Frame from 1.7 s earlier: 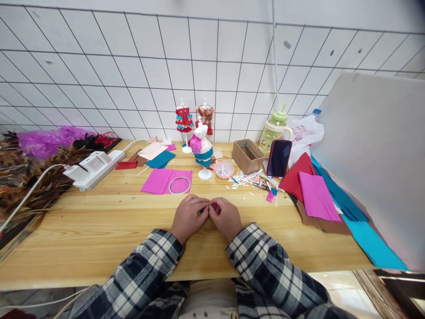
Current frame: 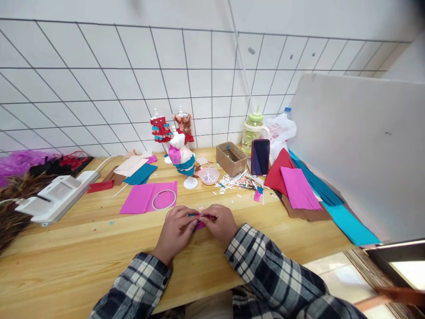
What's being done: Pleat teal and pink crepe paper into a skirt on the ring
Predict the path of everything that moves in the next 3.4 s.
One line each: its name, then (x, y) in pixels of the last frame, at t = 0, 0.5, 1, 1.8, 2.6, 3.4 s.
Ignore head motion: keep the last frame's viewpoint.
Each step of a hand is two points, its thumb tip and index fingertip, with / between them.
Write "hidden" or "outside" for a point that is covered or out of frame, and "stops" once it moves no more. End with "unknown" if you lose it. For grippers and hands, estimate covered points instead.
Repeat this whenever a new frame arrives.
pleated pink and teal crepe paper: (199, 222) (202, 220) (203, 217) stops
left hand: (197, 220)/(203, 218) (205, 233)/(203, 207) (202, 219)/(202, 218) (204, 212)/(205, 212) stops
right hand: (201, 216)/(200, 217) (210, 223)/(210, 190) (208, 226)/(207, 192) (209, 214)/(208, 195) (210, 214)/(206, 213) (212, 212)/(209, 212)

